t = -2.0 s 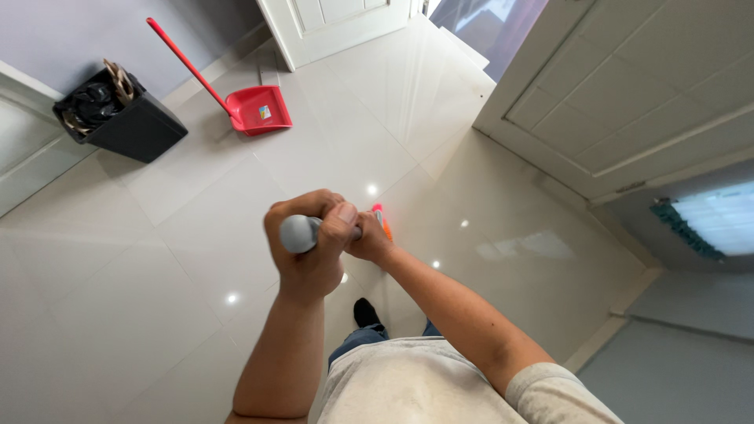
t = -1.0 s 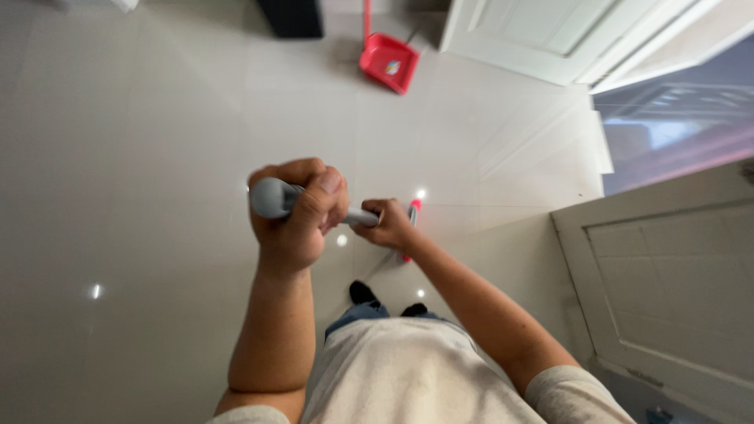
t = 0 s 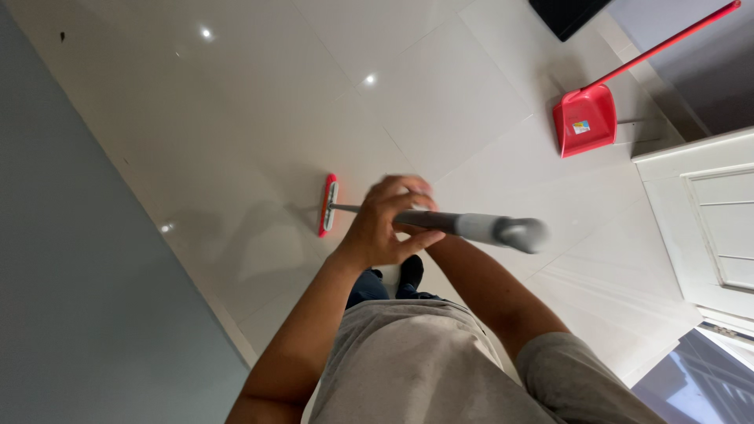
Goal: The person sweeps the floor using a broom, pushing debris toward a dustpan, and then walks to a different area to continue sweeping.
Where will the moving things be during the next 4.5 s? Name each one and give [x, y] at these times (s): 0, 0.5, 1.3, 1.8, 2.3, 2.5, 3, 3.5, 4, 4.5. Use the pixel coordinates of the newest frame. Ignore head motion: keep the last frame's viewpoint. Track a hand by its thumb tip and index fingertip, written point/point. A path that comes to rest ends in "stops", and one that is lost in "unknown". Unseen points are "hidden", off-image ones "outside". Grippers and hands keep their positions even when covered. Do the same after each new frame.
gray-handled broom with red head: [424, 220] [412, 220] [503, 213] [446, 211] [485, 198] [465, 206] [589, 181] [539, 232] [568, 268] [604, 227]
left hand: [431, 239]/[423, 204] [410, 213]/[400, 214] [476, 205]/[469, 212] [426, 199]/[425, 205] [449, 190]/[446, 196] [425, 198]/[423, 210] [533, 186]/[525, 192] [502, 218]/[497, 223] [506, 240]/[497, 235] [540, 213]/[538, 216]
right hand: [366, 229]/[373, 223] [420, 239]/[423, 222] [605, 216]/[616, 232] [516, 213]/[556, 230] [603, 189]/[609, 204] [577, 191]/[604, 204] outside [689, 243]/[745, 235] outside outside

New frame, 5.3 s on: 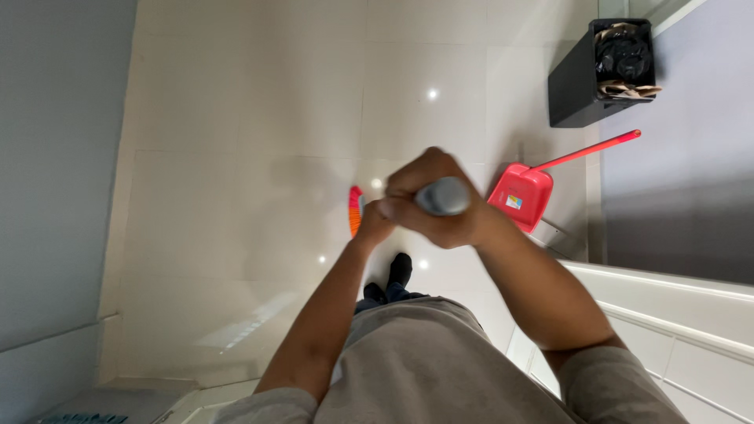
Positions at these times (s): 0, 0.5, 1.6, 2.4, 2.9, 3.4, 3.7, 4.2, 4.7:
gray-handled broom with red head: [386, 206] [381, 241] [446, 191] [474, 125] [589, 109] [522, 16] [495, 41] [516, 109] [483, 110]
left hand: [400, 216]/[401, 212] [381, 224]/[381, 218] [421, 195]/[419, 195] [452, 141]/[447, 137] [526, 140]/[520, 147] [495, 41]/[481, 51] [480, 74]/[473, 79] [489, 145]/[483, 147] [469, 134]/[456, 136]
right hand: [390, 206]/[433, 212] [404, 274]/[447, 287] [530, 168]/[574, 176] [569, 76]/[581, 99] outside outside outside [607, 12]/[596, 50] [549, 38]/[540, 64]

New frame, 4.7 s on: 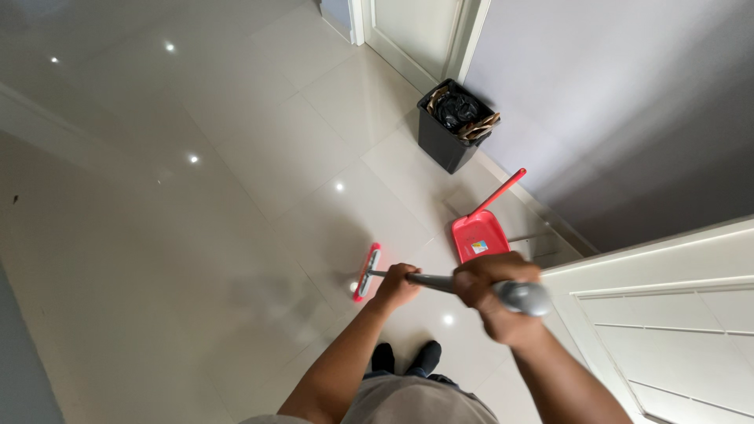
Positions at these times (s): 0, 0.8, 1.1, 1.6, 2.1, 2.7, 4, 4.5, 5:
gray-handled broom with red head: [431, 281] [517, 314] [487, 337] [533, 354] [551, 348] [578, 353] [661, 362] [626, 324] [638, 268]
left hand: [422, 272]/[414, 280] [485, 298]/[484, 304] [458, 307]/[457, 317] [520, 328]/[513, 329] [522, 312]/[517, 318] [519, 319]/[521, 326] outside outside/[735, 357] outside/[688, 289]
right hand: [466, 278]/[475, 297] [614, 328]/[641, 355] [570, 376]/[599, 386] outside [663, 416]/[706, 404] [732, 405]/outside [573, 353]/[572, 330] [539, 304]/[542, 302] [540, 271]/[549, 269]

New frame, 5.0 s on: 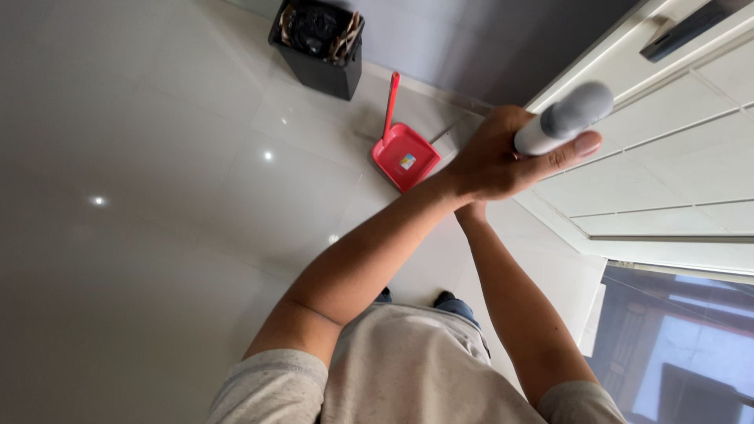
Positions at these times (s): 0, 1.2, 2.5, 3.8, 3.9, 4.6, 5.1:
gray-handled broom with red head: [518, 144] [479, 111] [449, 152] [322, 112] [333, 113] [308, 145] [288, 223]
left hand: [591, 152]/[538, 175] [584, 30]/[533, 87] [487, 58]/[468, 97] [328, 105]/[316, 114] [340, 126]/[308, 100] [306, 154]/[271, 115] [330, 193]/[328, 201]
right hand: [452, 174]/[460, 166] [431, 149]/[444, 118] [429, 163]/[437, 163] [320, 158]/[315, 141] [331, 159]/[323, 145] [321, 170]/[296, 137] [201, 268]/[181, 251]

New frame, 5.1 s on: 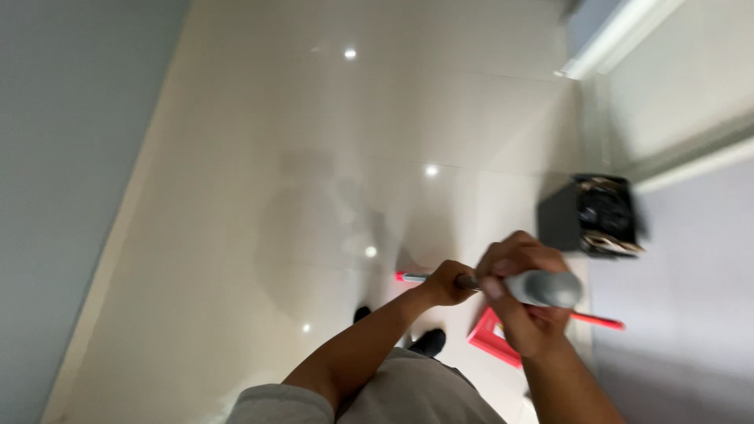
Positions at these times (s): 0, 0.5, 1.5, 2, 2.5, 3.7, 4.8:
gray-handled broom with red head: [469, 281] [368, 257] [348, 235] [319, 226] [357, 238] [275, 183] [281, 152]
left hand: [478, 288]/[469, 288] [364, 233]/[356, 259] [369, 234]/[365, 238] [334, 221]/[330, 232] [379, 243]/[373, 254] [314, 191]/[306, 203] [309, 166]/[300, 179]
right hand: [485, 279]/[502, 264] [407, 248]/[420, 272] [338, 221]/[359, 244] [317, 209]/[345, 234] [327, 211]/[350, 237] [233, 144]/[252, 175] [255, 95]/[262, 126]

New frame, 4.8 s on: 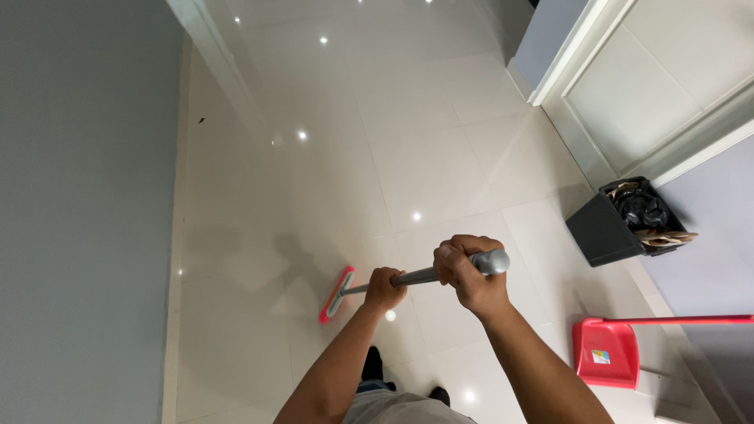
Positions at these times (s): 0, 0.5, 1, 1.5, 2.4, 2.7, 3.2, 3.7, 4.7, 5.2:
gray-handled broom with red head: [412, 278] [427, 274] [432, 263] [497, 273] [457, 221] [451, 208] [516, 252] [518, 254] [572, 251] [588, 247]
left hand: [404, 273]/[400, 289] [440, 285]/[430, 291] [451, 259]/[443, 268] [499, 286]/[484, 291] [468, 243]/[454, 251] [454, 222]/[441, 231] [510, 278]/[493, 279] [510, 275]/[499, 277] [549, 285]/[533, 283] [560, 270]/[546, 268]
right hand: [447, 251]/[469, 278] [435, 246]/[449, 273] [452, 239]/[465, 266] [535, 244]/[549, 276] [477, 167]/[480, 194] [484, 167]/[485, 194] [569, 202]/[575, 230] [573, 215]/[575, 238] [650, 191]/[647, 216] [685, 210]/[694, 239]

